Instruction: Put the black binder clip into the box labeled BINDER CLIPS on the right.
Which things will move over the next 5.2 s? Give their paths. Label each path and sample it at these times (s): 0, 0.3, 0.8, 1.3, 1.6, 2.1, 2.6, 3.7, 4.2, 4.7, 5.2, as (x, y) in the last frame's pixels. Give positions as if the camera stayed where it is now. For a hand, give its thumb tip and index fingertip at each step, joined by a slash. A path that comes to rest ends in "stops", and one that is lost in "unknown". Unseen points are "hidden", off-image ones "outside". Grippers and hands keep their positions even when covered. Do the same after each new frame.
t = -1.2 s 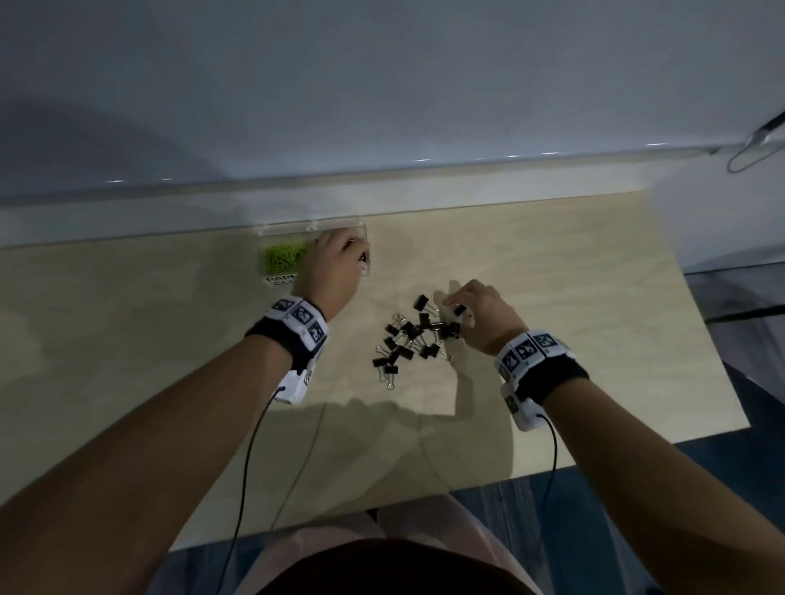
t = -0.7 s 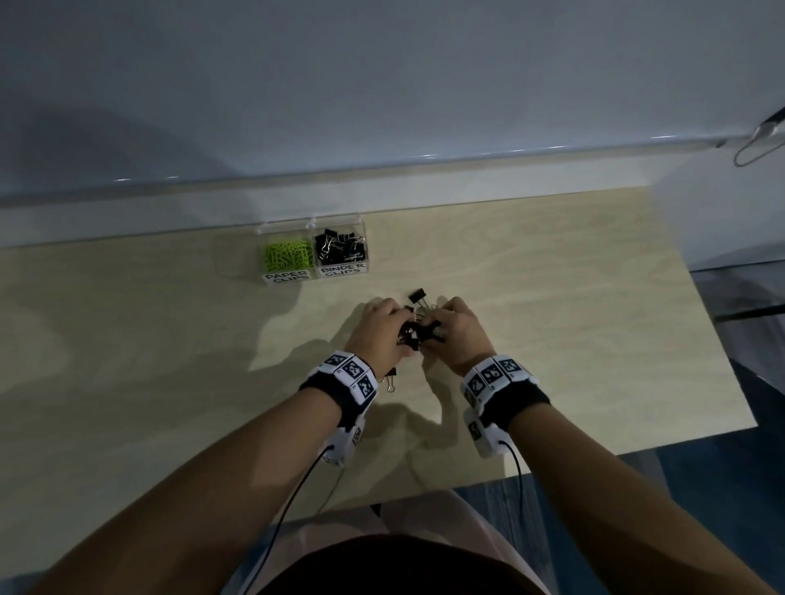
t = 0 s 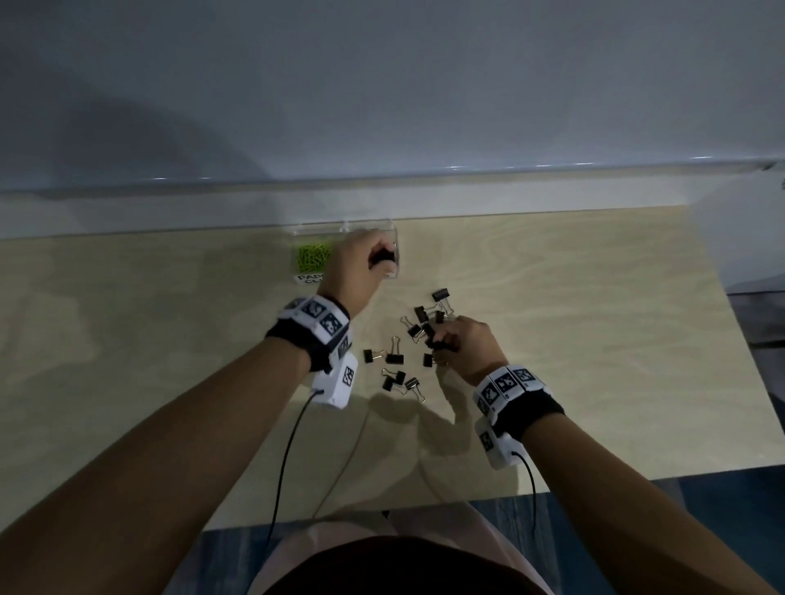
black binder clip: (395, 357) (395, 357) (393, 361) (394, 358) (394, 358) (394, 358) (394, 358) (394, 358) (379, 307) (361, 249) hidden
black binder clip: (369, 356) (369, 356) (372, 357) (375, 358) (364, 359) (355, 359) (357, 243) hidden hidden hidden hidden
black binder clip: (440, 296) (440, 296) (440, 296) (438, 296) (437, 296) (430, 333) (389, 241) hidden hidden hidden hidden
black binder clip: (415, 330) (415, 330) (415, 330) (415, 330) (415, 330) (415, 330) (415, 330) (399, 333) (385, 292) (370, 248) hidden
black binder clip: (422, 314) (422, 314) (422, 314) (422, 314) (422, 314) (422, 314) (422, 314) (422, 314) (420, 330) (409, 260) hidden
left hand: (394, 262)/(392, 252) (372, 259)/(375, 241) (400, 369)/(399, 358) (381, 367)/(376, 359) (372, 359)/(373, 363) (359, 370)/(364, 359) (364, 253)/(365, 240) (405, 336)/(404, 318) (394, 355)/(390, 351) (364, 252)/(363, 245) (387, 303)/(388, 287)
right hand: (438, 355)/(435, 347) (439, 359)/(434, 351) (439, 351)/(435, 342) (401, 259)/(395, 247) (438, 293)/(435, 293) (426, 339)/(425, 331) (387, 251)/(385, 241) (441, 334)/(439, 329) (424, 336)/(422, 332) (403, 264)/(401, 258) (446, 279)/(419, 278)

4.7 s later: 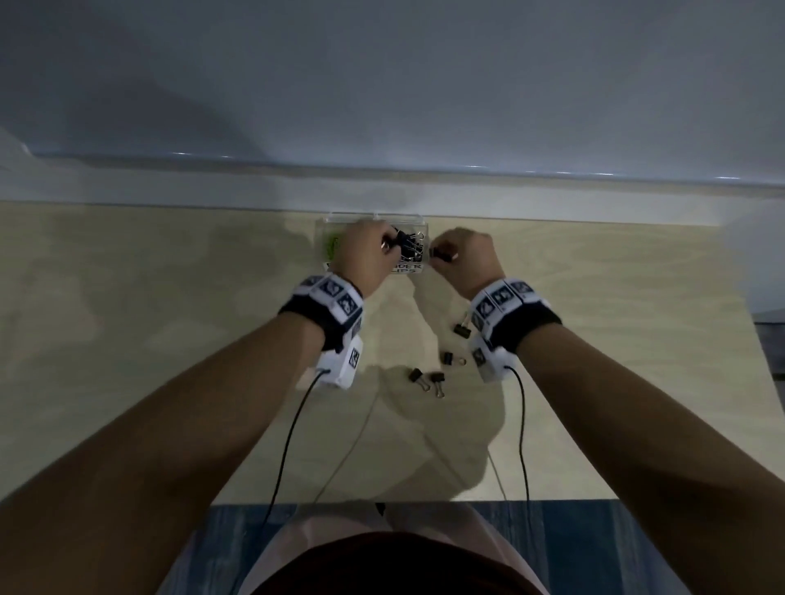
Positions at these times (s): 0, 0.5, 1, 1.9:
black binder clip: (448, 358) (448, 358) (448, 358) (448, 300)
black binder clip: (461, 330) (461, 330) (468, 340) (452, 298)
left hand: (397, 244)/(396, 237) (415, 297)/(417, 281) (421, 379)/(428, 366) (401, 368)/(401, 355)
right hand: (433, 260)/(432, 253) (473, 279)/(447, 275) (465, 347)/(464, 335) (439, 310)/(441, 305)

